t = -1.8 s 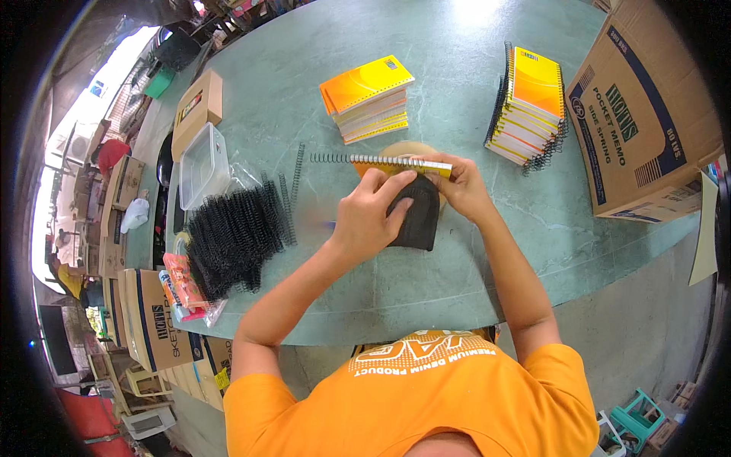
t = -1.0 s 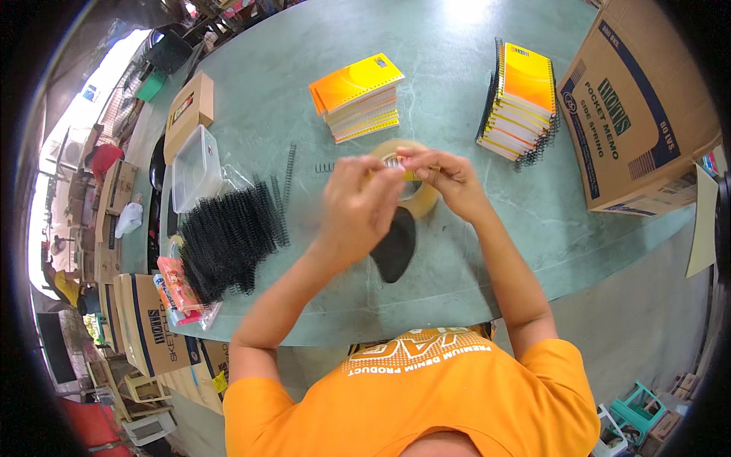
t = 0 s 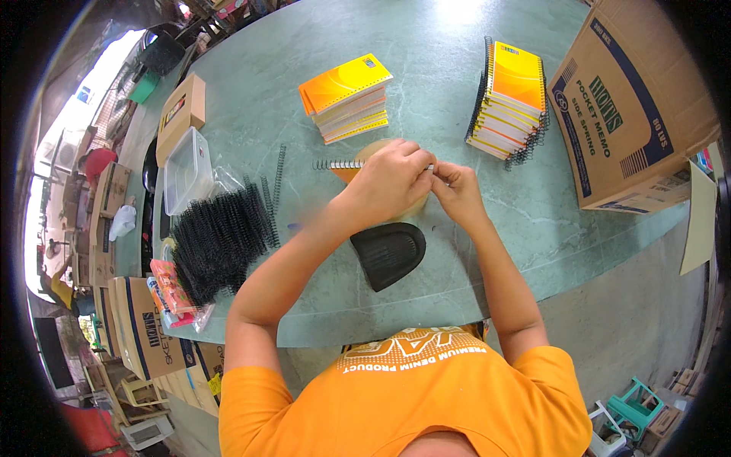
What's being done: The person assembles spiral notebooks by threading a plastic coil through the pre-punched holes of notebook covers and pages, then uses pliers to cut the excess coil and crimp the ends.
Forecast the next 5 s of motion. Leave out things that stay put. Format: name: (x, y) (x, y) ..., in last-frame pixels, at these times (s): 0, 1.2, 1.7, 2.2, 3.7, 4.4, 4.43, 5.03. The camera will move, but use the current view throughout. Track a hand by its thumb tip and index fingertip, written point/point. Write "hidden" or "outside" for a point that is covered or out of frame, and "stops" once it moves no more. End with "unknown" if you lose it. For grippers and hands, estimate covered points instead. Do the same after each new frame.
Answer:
black rubber pad: (388, 255) (388, 255) (388, 255) (388, 255) (388, 255) (337, 188) (351, 212) (371, 216)
yellow-orange notebook: (379, 173) (522, 71) stops
yellow-orange notebook: (347, 81) (347, 81) (336, 83) (374, 156) (383, 176) stops
black spiral coil: (372, 166) (497, 66) stops
black spiral coil: (279, 177) (279, 177) (279, 177) (282, 174) (333, 204) (305, 171) (307, 168) (341, 175)
left hand: (427, 180)/(429, 165) (369, 180)/(366, 167) (352, 202)/(348, 191) (291, 176)/(278, 173) (330, 180)/(322, 173) (323, 195)/(321, 160) (330, 204)/(333, 170) (349, 204)/(354, 177)
right hand: (418, 179)/(417, 171) (499, 98)/(498, 85) (356, 92)/(348, 80) (388, 142)/(376, 134) (348, 169)/(354, 163) (408, 172)/(402, 159) (407, 171)/(401, 157) (407, 182)/(402, 165)

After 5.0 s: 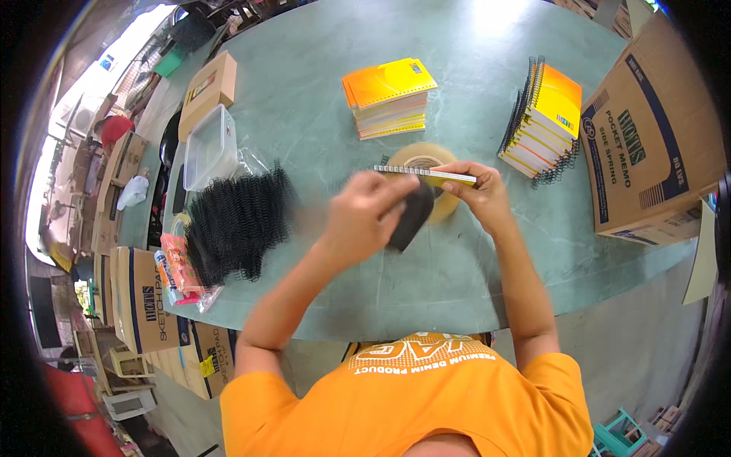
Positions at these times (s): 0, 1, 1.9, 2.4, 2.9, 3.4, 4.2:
black rubber pad: (408, 214) (437, 243) (428, 255) stops
yellow-orange notebook: (427, 178) (426, 173) (414, 177) (423, 169) (558, 79) (554, 87) (555, 88)
yellow-orange notebook: (392, 82) (392, 82) (392, 82) (392, 82) (392, 82) (392, 82) (439, 142)
black spiral coil: (380, 169) (417, 160) (409, 163) (418, 147) (584, 90) (579, 101) (579, 101)
left hand: (384, 199)/(393, 172) (430, 226)/(443, 201) (463, 188)/(469, 177) (413, 179)/(412, 157) (417, 197)/(422, 177) (402, 203)/(405, 188) (358, 174)/(367, 171)
right hand: (441, 185)/(437, 168) (445, 181)/(436, 165) (445, 187)/(439, 190) (465, 160)/(465, 148) (577, 81)/(576, 66) (580, 90)/(594, 69) (432, 146)/(415, 130)

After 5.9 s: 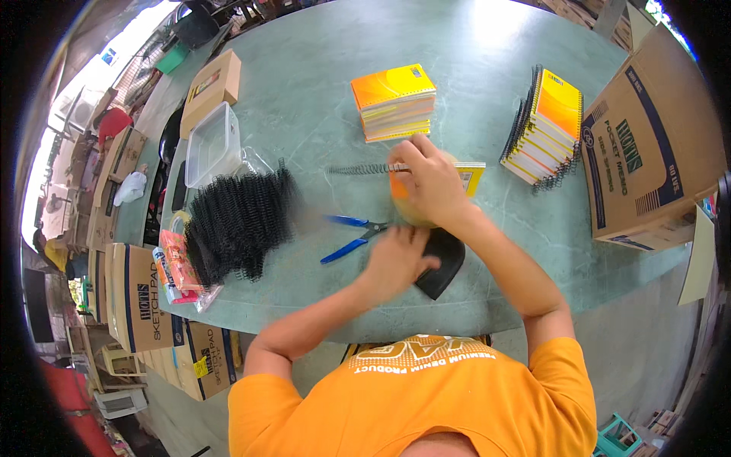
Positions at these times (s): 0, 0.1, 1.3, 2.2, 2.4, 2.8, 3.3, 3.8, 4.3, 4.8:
black rubber pad: (437, 262) (437, 263) (406, 208) (439, 190) (435, 175) (432, 264) stops
yellow-orange notebook: (437, 181) (437, 182) (436, 181) (430, 183) (455, 192) (432, 189) (433, 192) (439, 194) (426, 188) (471, 188)
black spiral coil: (369, 169) (364, 167) (372, 165) (385, 167) (394, 170) (415, 178) (420, 176) (425, 183) (421, 174) (464, 177)
left hand: (419, 245)/(418, 223) (425, 255)/(429, 227) (385, 191)/(394, 162) (421, 191)/(438, 166) (424, 186)/(438, 158) (438, 205)/(441, 183) (440, 187)/(435, 170) (448, 195)/(446, 175) (467, 198)/(472, 190) (438, 192)/(438, 173)
right hand: (395, 175)/(395, 161) (398, 177)/(397, 164) (448, 184)/(444, 175) (445, 196)/(436, 182) (444, 198)/(434, 183) (451, 193)/(440, 178) (454, 197)/(449, 180) (465, 197)/(463, 184) (466, 202)/(465, 190) (477, 178)/(486, 154)

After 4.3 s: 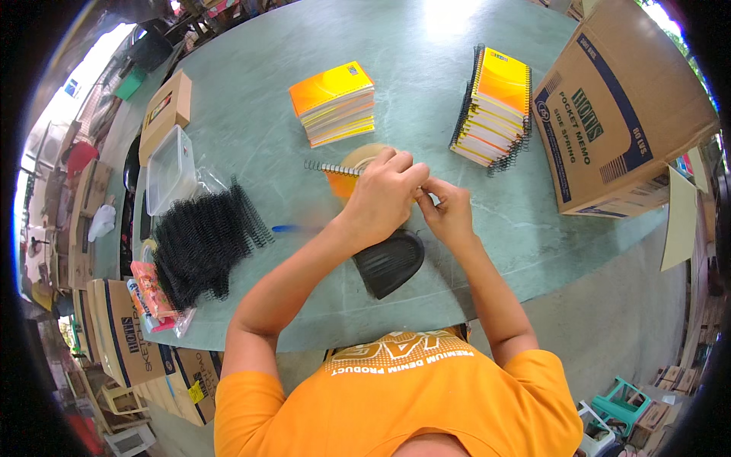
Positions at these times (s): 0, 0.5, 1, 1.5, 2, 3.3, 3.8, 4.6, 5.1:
yellow-orange notebook: (368, 186) (411, 179) (507, 73) stops
yellow-orange notebook: (331, 87) (331, 87) (331, 87) (331, 85) hidden (372, 168) stops
black spiral coil: (361, 173) (401, 170) (486, 65) (483, 69) stops
black spiral coil: hidden hidden hidden hidden hidden (250, 194) (270, 191) (318, 185) (314, 175)
left hand: (413, 190)/(417, 180) (380, 189)/(378, 169) (358, 174)/(348, 142) (335, 124)/(332, 112) (356, 152)/(361, 137) (264, 201)/(254, 193) (321, 186)/(320, 170) (320, 179)/(319, 182) (320, 179)/(315, 177)
right hand: (415, 193)/(413, 181) (418, 168)/(426, 141) (494, 91)/(499, 68) (486, 101)/(490, 82) (413, 137)/(413, 109) (357, 167)/(359, 161) (350, 169)/(353, 161) (357, 172)/(347, 165) (352, 174)/(347, 164)

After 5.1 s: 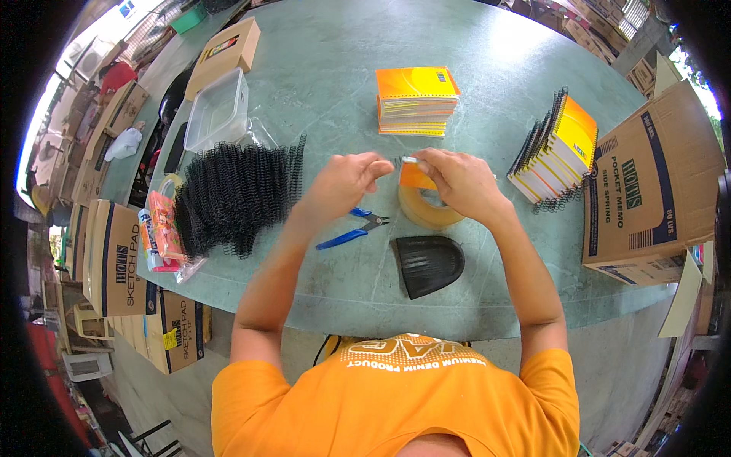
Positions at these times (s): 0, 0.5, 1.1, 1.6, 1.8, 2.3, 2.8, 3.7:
black rubber pad: (428, 265) (433, 267) (407, 186) (427, 203) (428, 173) (450, 192) (434, 263) (424, 266)
black spiral coil: (383, 161) (373, 143) (386, 143) (394, 158) (396, 162) (400, 171) (429, 176) (432, 166)
left hand: (389, 167)/(382, 163) (424, 260)/(422, 239) (378, 192)/(386, 155) (402, 184)/(420, 159) (405, 179)/(427, 152) (427, 177)/(443, 150) (435, 241)/(445, 222) (472, 195)/(479, 186)
right hand: (419, 172)/(416, 161) (412, 156)/(413, 145) (458, 185)/(453, 172) (455, 188)/(448, 176) (454, 188)/(447, 175) (445, 198)/(440, 180) (455, 192)/(447, 173) (457, 195)/(451, 195)

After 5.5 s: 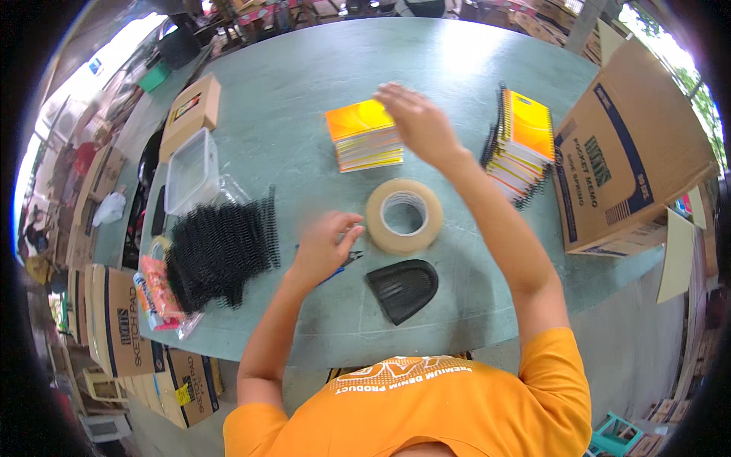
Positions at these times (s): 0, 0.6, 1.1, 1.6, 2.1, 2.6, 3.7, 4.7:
black rubber pad: (402, 289) (402, 289) (402, 289) (402, 289) (402, 289) (402, 289) (410, 299) (395, 214)
yellow-orange notebook: (361, 118) (405, 194) (396, 201) (402, 198) (403, 201) (404, 200) (401, 201) (404, 206)
black spiral coil: hidden hidden hidden (306, 213) (312, 225) (348, 209) (335, 199) (353, 195)
left hand: (360, 233)/(357, 224) (300, 197)/(290, 193) (324, 194)/(317, 188) (306, 181)/(300, 183) (316, 224)/(300, 216) (353, 208)/(348, 202) (403, 284)/(402, 258) (366, 208)/(373, 178)
right hand: (388, 115)/(378, 98) (399, 197)/(394, 186) (381, 193)/(376, 189) (386, 196)/(380, 190) (388, 197)/(380, 195) (386, 195)/(373, 187) (393, 193)/(391, 180) (414, 218)/(407, 202)

